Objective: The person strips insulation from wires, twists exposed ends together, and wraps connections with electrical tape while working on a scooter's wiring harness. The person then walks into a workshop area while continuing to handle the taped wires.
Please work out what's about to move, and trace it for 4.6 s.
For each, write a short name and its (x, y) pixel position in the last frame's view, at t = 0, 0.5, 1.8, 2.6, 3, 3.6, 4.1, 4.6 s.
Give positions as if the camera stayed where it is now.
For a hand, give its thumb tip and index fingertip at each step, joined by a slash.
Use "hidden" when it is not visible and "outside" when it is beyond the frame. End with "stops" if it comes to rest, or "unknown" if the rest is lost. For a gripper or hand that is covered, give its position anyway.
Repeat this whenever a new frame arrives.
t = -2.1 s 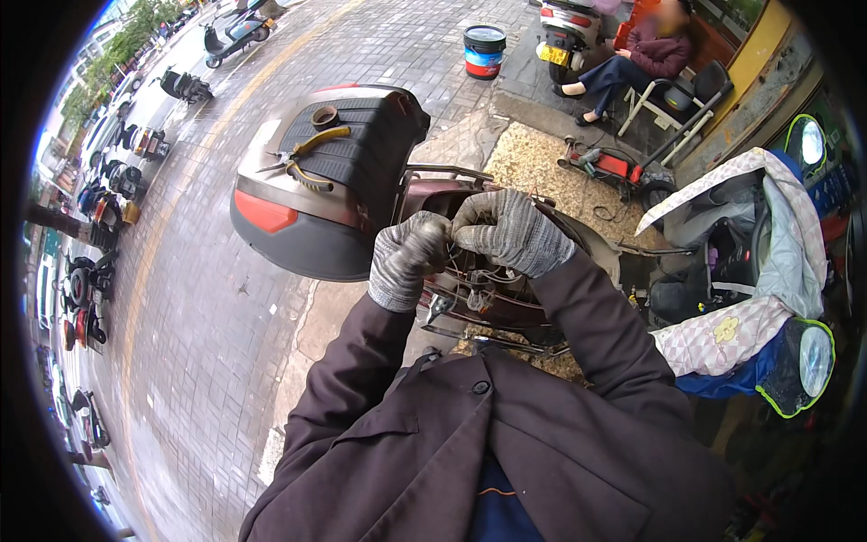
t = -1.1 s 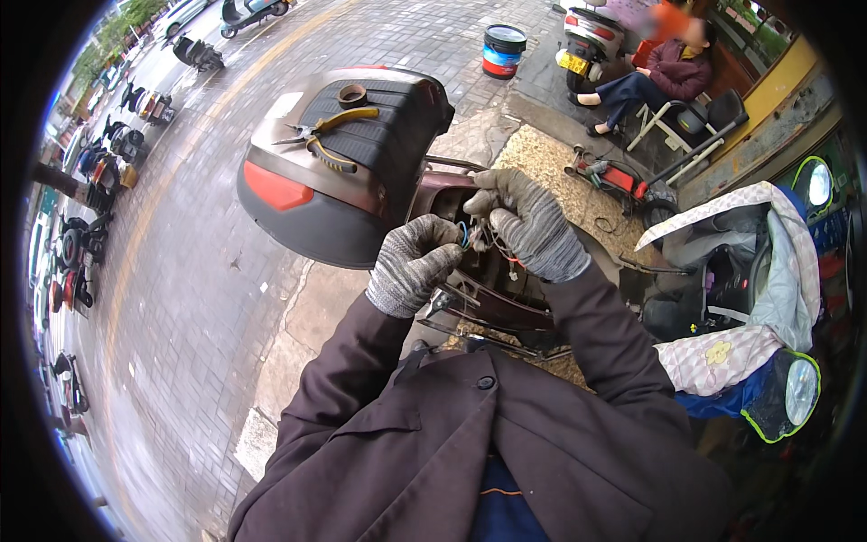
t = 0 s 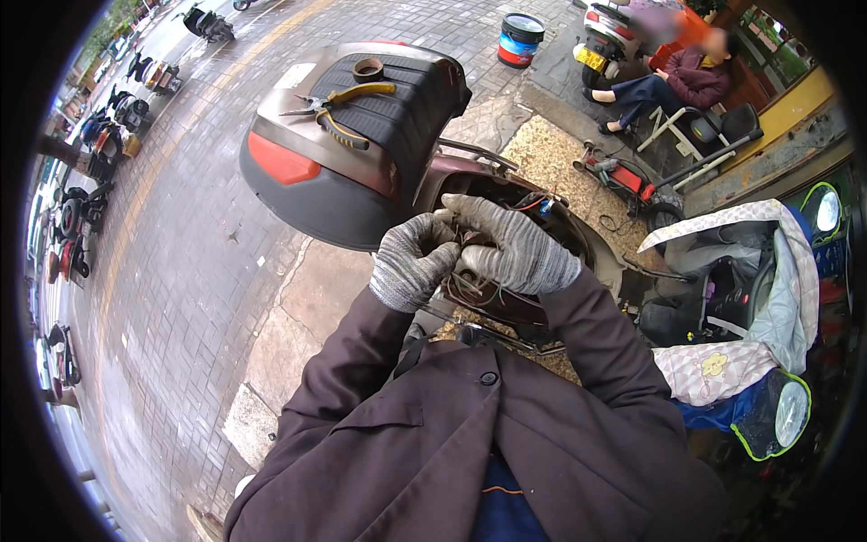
bundle of thin colored wires: (466, 263) (473, 260) (459, 248) (455, 249) (457, 245) (466, 247) stops
left hand: (454, 249)/(454, 244) (456, 253)/(454, 251) (442, 231)/(444, 222) (443, 234)/(441, 230) (446, 232)/(446, 223) (453, 228)/(453, 227) (456, 222)/(458, 216) (456, 220)/(457, 219)
right hand: (470, 249)/(448, 202) (471, 226)/(463, 214) (461, 217)/(456, 215) (459, 218)/(457, 210) (467, 215)/(463, 208) (480, 212)/(477, 203) (472, 225)/(476, 203) (473, 220)/(470, 216)

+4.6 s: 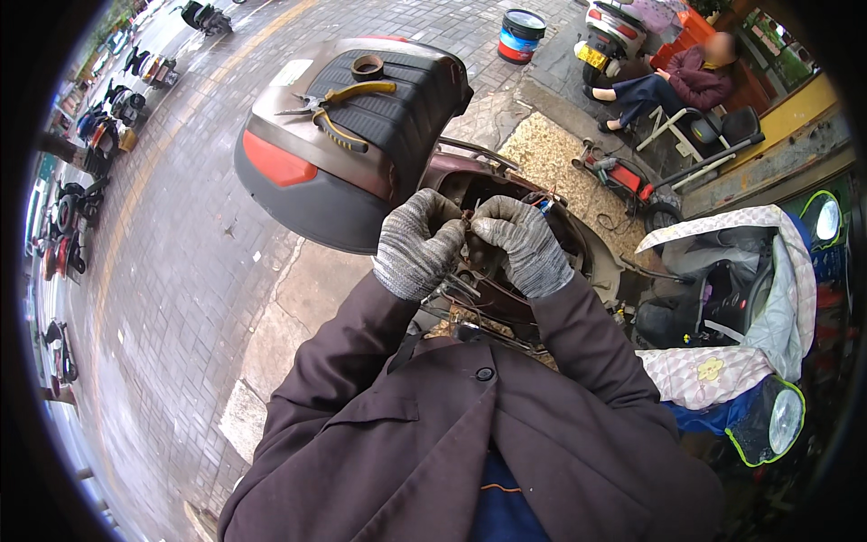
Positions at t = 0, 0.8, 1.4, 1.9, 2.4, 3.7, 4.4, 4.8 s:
bundle of thin colored wires: (470, 248) (477, 252) (478, 255) (475, 270) (475, 271) (479, 260) (502, 270) (510, 274)
left hand: (458, 226)/(458, 224) (464, 221)/(463, 217) (468, 225)/(467, 223) (469, 230)/(468, 226) (474, 236)/(469, 230) (468, 222)/(467, 224) (483, 235)/(480, 232) (490, 243)/(486, 238)
right hand: (475, 225)/(472, 222) (485, 215)/(485, 205) (487, 225)/(488, 210) (491, 229)/(485, 218) (485, 230)/(485, 218) (494, 235)/(483, 218) (503, 238)/(498, 224) (508, 242)/(506, 238)

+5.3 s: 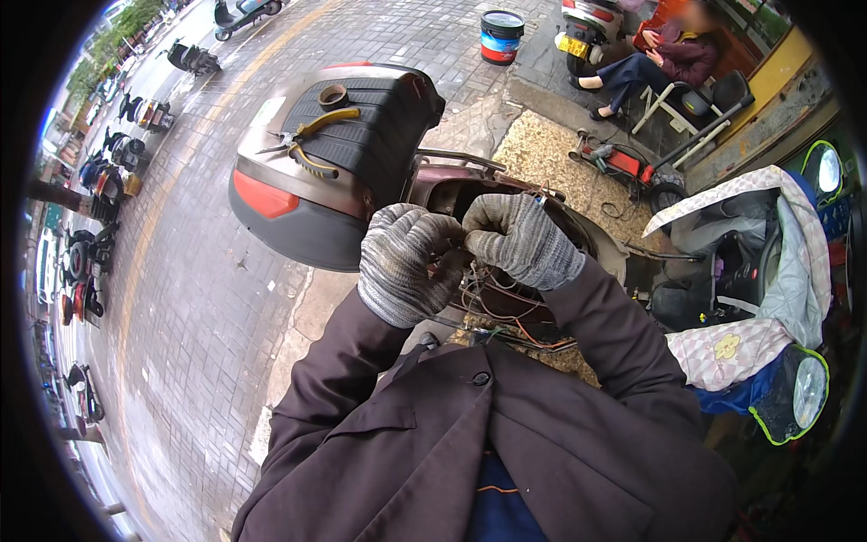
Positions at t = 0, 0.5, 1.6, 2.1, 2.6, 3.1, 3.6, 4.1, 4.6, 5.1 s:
bundle of thin colored wires: (482, 282) (479, 284) (484, 283) (491, 295) (489, 288) (488, 292) (477, 298) (469, 299) stops
left hand: (454, 249)/(456, 233) (448, 242)/(452, 234) (465, 262)/(465, 257) (473, 286)/(482, 277) (456, 276)/(453, 241) (458, 285)/(456, 248) (447, 285)/(447, 274) (449, 269)/(448, 253) (443, 256)/(441, 258) (445, 266)/(439, 247)
right hand: (470, 244)/(467, 242) (470, 242)/(466, 238) (483, 259)/(484, 254) (489, 273)/(488, 265) (482, 256)/(481, 258) (471, 258)/(470, 261) (474, 246)/(472, 259) (462, 245)/(465, 262) (465, 254)/(460, 248) (467, 254)/(461, 249)

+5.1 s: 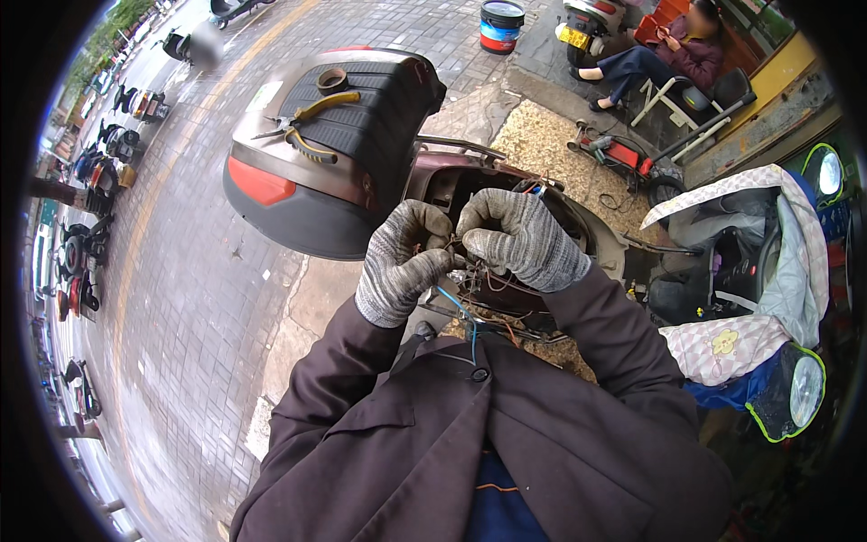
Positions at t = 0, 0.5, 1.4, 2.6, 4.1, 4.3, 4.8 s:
roll of black electrical tape: (332, 81) (332, 81) (332, 81) (332, 81) (470, 194) (515, 212) (562, 226)
bundle of thin colored wires: (470, 285) (475, 289) (476, 309) (504, 278) (463, 275) (503, 289) (538, 291)
left hand: (448, 255)/(442, 235) (440, 234)/(437, 230) (478, 240)/(476, 234) (472, 237)/(465, 234) (451, 234)/(452, 229) (480, 254)/(479, 257) (506, 241)/(503, 255)
right hand: (470, 242)/(464, 237) (461, 239)/(456, 233) (501, 245)/(506, 250) (484, 230)/(483, 224) (467, 233)/(468, 208) (501, 240)/(504, 223) (538, 248)/(544, 232)

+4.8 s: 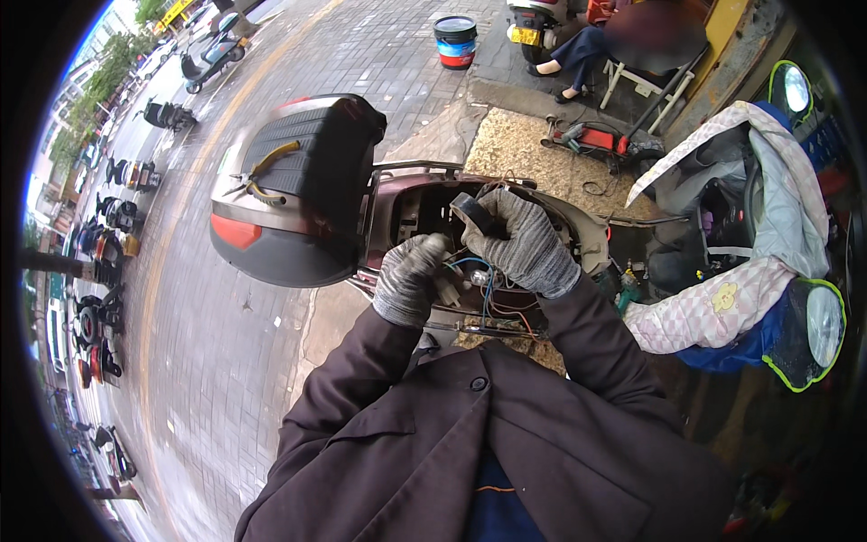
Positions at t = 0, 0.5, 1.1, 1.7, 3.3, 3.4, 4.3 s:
roll of black electrical tape: (471, 213) (465, 218) (448, 222) (473, 229) (472, 256) (472, 257) (467, 261)
bundle of thin colored wires: (481, 282) (474, 291) (467, 298) (443, 287) (459, 286) stops
left hand: (436, 240)/(442, 255) (441, 272)/(431, 261) (441, 284)/(445, 278) (434, 265)/(435, 271) (453, 279)/(440, 271) stops
right hand: (466, 240)/(470, 223) (460, 242)/(465, 227) (449, 250)/(455, 230) (469, 253)/(480, 243) (478, 263)/(473, 249) (479, 265)/(475, 251) (485, 262)/(482, 264)

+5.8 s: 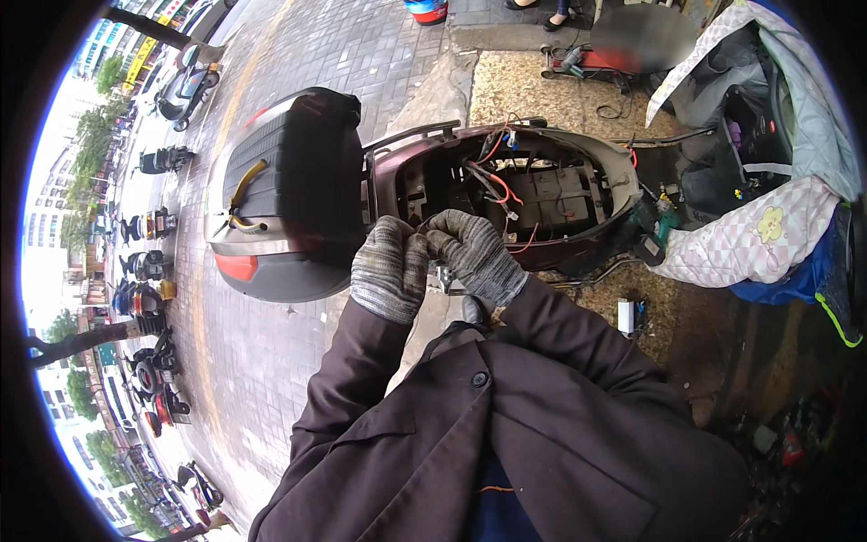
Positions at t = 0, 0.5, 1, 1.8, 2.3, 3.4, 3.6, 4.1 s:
roll of black electrical tape: hidden (424, 246) (436, 255) (429, 210) (440, 193) (452, 197) (445, 199) (451, 214)
bundle of thin colored wires: (433, 263) (426, 266) (427, 265) (442, 266) (453, 270) (467, 271) (466, 273) (469, 280)
left hand: (417, 239)/(409, 233) (403, 236)/(404, 228) (405, 234)/(407, 230) (421, 232)/(424, 228) (423, 225)/(428, 215) (419, 231)/(418, 222) (416, 234)/(414, 225) (413, 239)/(413, 233)
right hand: (426, 235)/(423, 238) (424, 241)/(418, 243) (433, 237)/(429, 247) (440, 227)/(438, 189) (435, 205)/(445, 213) (443, 199)/(435, 201) (439, 193)/(433, 199) (441, 233)/(433, 196)

